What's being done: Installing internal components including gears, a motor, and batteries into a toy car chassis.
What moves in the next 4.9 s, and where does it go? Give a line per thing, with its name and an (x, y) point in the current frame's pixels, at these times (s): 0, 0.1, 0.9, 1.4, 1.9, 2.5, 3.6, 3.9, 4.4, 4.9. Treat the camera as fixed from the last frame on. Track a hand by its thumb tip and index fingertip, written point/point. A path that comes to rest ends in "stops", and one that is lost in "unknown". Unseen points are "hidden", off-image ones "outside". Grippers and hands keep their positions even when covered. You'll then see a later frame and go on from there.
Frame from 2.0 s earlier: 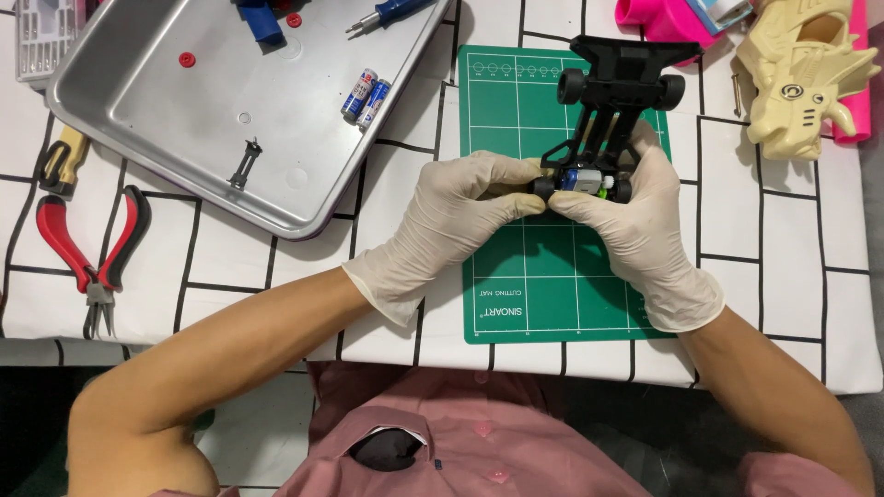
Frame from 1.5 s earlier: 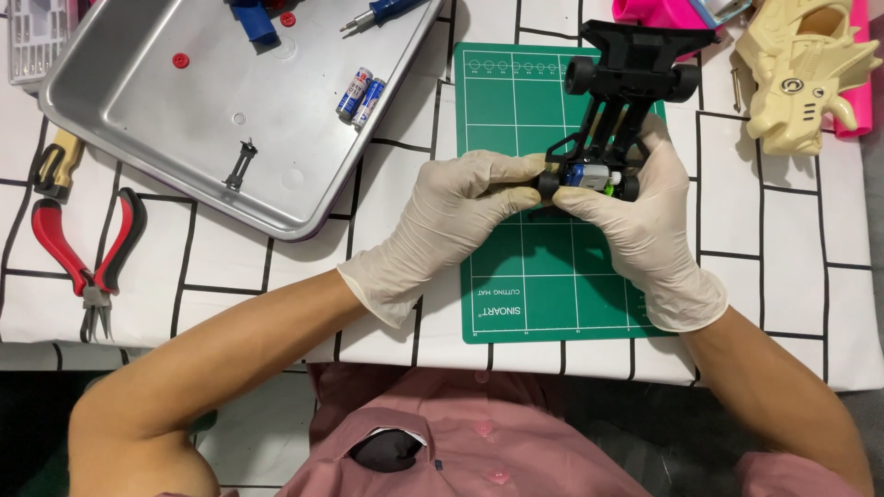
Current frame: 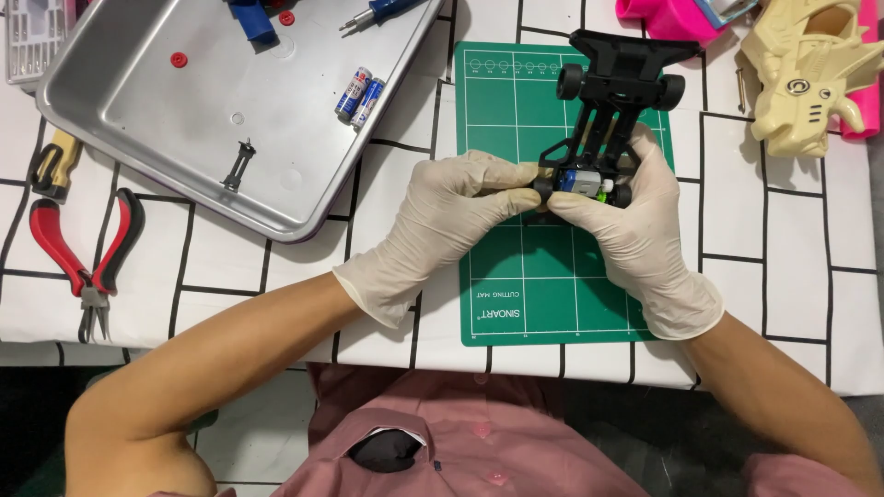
left hand: (536, 201)/(536, 170) (538, 206)/(538, 169) (538, 200)/(539, 158) (539, 214)/(537, 184) (537, 219)/(544, 202) (542, 219)/(532, 202) (533, 197)/(536, 165) (533, 199)/(533, 167) (534, 202)/(532, 171) (537, 208)/(532, 178)
right hand: (549, 195)/(591, 131) (549, 198)/(589, 132) (559, 187)/(602, 123) (554, 203)/(583, 141) (550, 213)/(588, 138) (550, 214)/(598, 134) (555, 202)/(591, 121) stops

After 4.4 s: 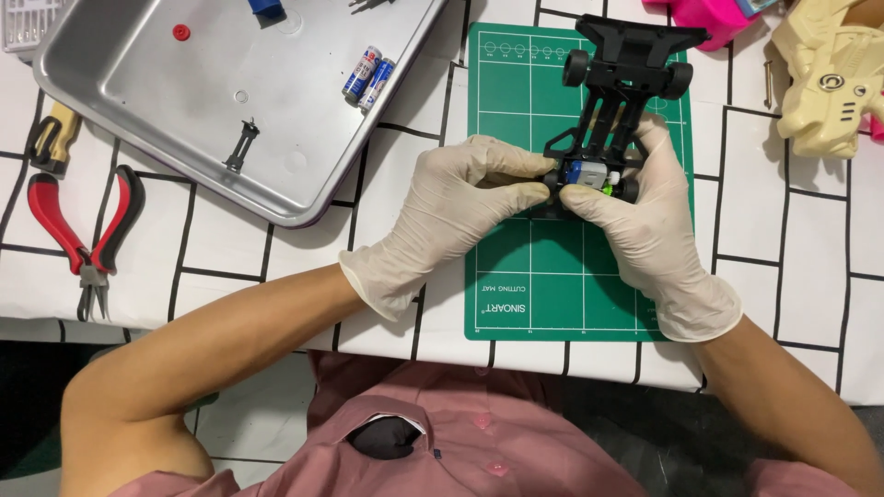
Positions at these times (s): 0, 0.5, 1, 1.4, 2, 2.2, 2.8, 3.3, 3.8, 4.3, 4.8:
black toy car chassis: (613, 117) (610, 123) (611, 119) (607, 122) (610, 117) (613, 117) (615, 117) (599, 120) (563, 159) (561, 182) (561, 195)
left hand: (547, 197)/(546, 164) (550, 203)/(545, 172) (547, 199)/(546, 166) (549, 200)/(548, 172) (548, 186)/(539, 152) (550, 186)/(542, 141) (545, 180)/(539, 109) (542, 184)/(548, 130) (537, 160)/(546, 137) (544, 187)/(551, 176) (548, 200)/(561, 189)
right hand: (565, 189)/(602, 120) (566, 195)/(605, 117) (558, 194)/(602, 121) (560, 199)/(601, 116) (560, 202)/(605, 107) (559, 199)/(607, 106) (560, 203)/(603, 113) (562, 205)/(587, 112) (573, 196)/(558, 150) (581, 166)/(634, 102) (581, 168)/(594, 122)

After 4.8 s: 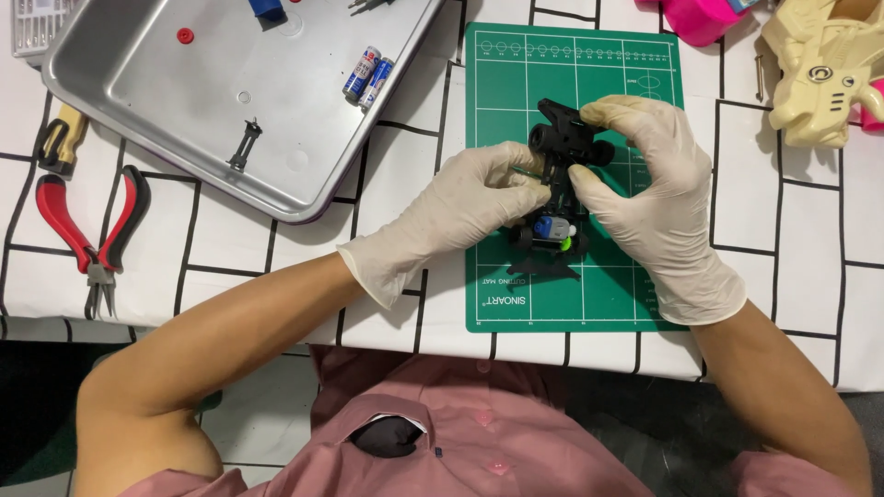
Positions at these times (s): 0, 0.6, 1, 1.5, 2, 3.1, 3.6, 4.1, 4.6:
blue and white AA battery: (360, 73) (360, 73) (360, 73) (360, 73) (360, 73) hidden hidden (538, 174) (561, 172)
left hand: (546, 193)/(559, 182) (541, 194)/(566, 165) (527, 190)/(534, 126) (521, 157)/(518, 122) (358, 50)/(340, 26) (352, 75)/(368, 69) (372, 40)/(397, 41) (539, 146)/(535, 130) (545, 156)/(546, 128)
right hand: (579, 161)/(590, 115) (582, 156)/(587, 119) (577, 166)/(579, 124) (574, 169)/(576, 126) (602, 153)/(605, 101) (617, 147)/(623, 94) (618, 151)/(621, 103) (549, 191)/(551, 181) (574, 191)/(584, 169)

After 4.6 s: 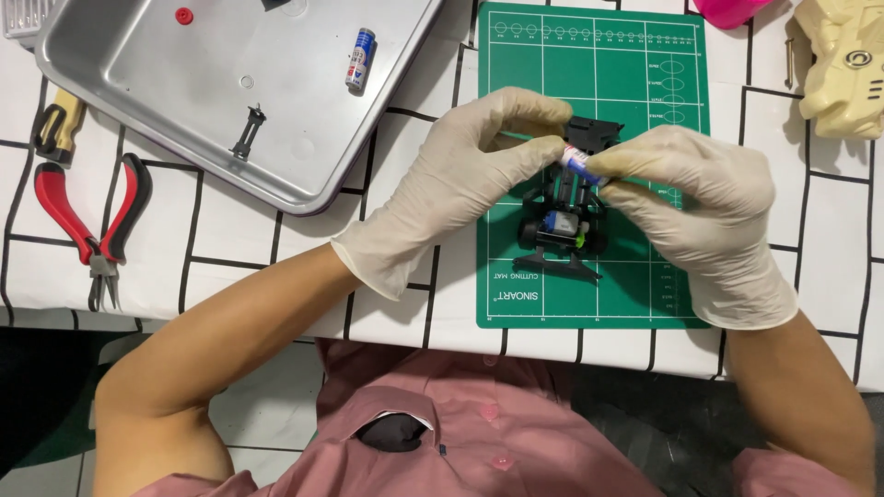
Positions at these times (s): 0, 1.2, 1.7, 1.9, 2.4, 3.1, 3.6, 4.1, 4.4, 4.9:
blue and white AA battery: (580, 164) (588, 171) (616, 144) (609, 141) (602, 145) (583, 178) (578, 181) (578, 176) (576, 183) (579, 186)
left hand: (563, 147)/(564, 117) (557, 248)/(575, 183) (552, 241)/(582, 142) (555, 240)/(583, 143) (553, 241)/(582, 142) (555, 237)/(586, 142) (556, 235)/(579, 138) stops
right hand: (593, 184)/(604, 162) (590, 199)/(594, 181) (615, 164)/(627, 152) (601, 160)/(611, 155) (601, 161)/(604, 158) (585, 176)/(592, 143) (580, 178)/(588, 151) (579, 173)/(588, 138) (579, 176)/(586, 155) (575, 177)/(585, 160)

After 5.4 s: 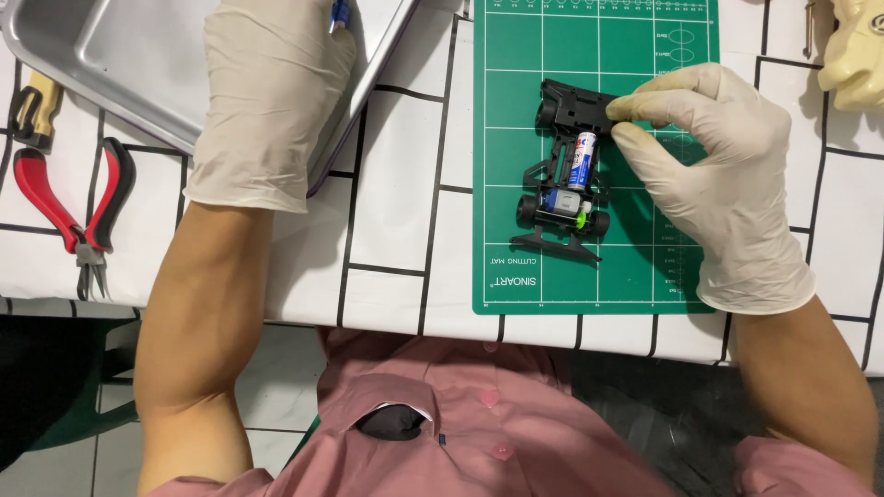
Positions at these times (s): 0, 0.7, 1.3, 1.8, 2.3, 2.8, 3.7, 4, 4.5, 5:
blue and white AA battery: (338, 15) (531, 78) (566, 141) (609, 120) (580, 147) (564, 158) (560, 157) stops
left hand: (327, 2)/outside (527, 103)/(532, 49) (561, 142)/(556, 113) (541, 153)/(553, 91) (563, 212)/(567, 78) (527, 191)/(568, 92) (527, 192)/(565, 102) (523, 193)/(564, 105) (526, 186)/(538, 153) (526, 186)/(533, 157)
right hand: (617, 121)/(619, 108) (598, 134)/(605, 119) (560, 174)/(573, 144) (622, 118)/(634, 110) (586, 149)/(595, 143) (556, 174)/(572, 168) (597, 154)/(557, 171) (581, 150)/(559, 170) (599, 153)/(555, 166) (597, 150)/(557, 163)

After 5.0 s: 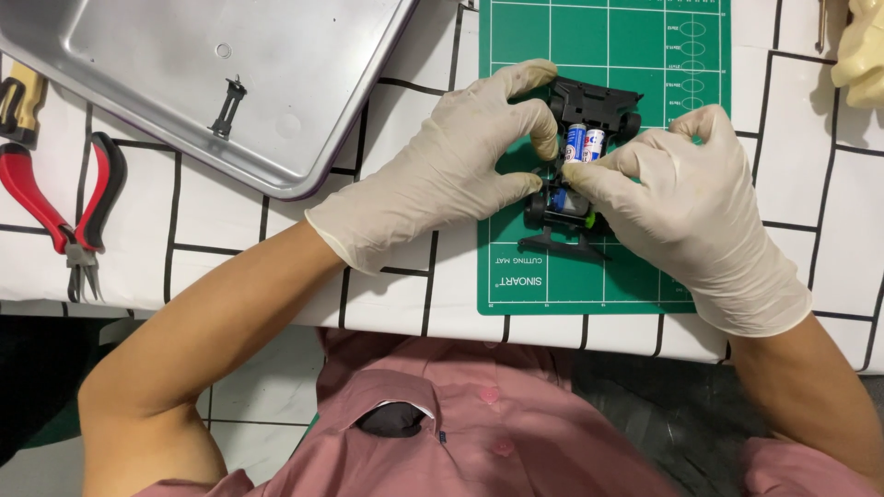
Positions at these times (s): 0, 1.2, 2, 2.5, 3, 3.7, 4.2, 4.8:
black toy car chassis: (577, 168) (576, 167) (581, 162) (591, 157) (597, 119) (572, 124) (562, 114) (562, 120)
blue and white AA battery: (593, 146) (593, 146) (593, 146) (630, 144) (653, 114) (617, 124) (601, 112) (594, 126)
blue and white AA battery: (573, 149) (570, 150) (577, 141) (586, 137) (591, 106) (564, 113) (551, 106) (552, 117)
left hand: (533, 182)/(541, 153) (531, 182)/(535, 158) (562, 158)/(531, 118) (577, 174)/(555, 152) (583, 129)/(554, 130) (594, 136)/(581, 135) (581, 119)/(553, 122) (583, 130)/(566, 120)
right hand: (607, 146)/(567, 159) (596, 146)/(562, 161) (620, 192)/(571, 168) (647, 192)/(581, 162) (656, 183)/(588, 135) (641, 184)/(568, 159) (653, 161)/(575, 157) (636, 131)/(636, 131)

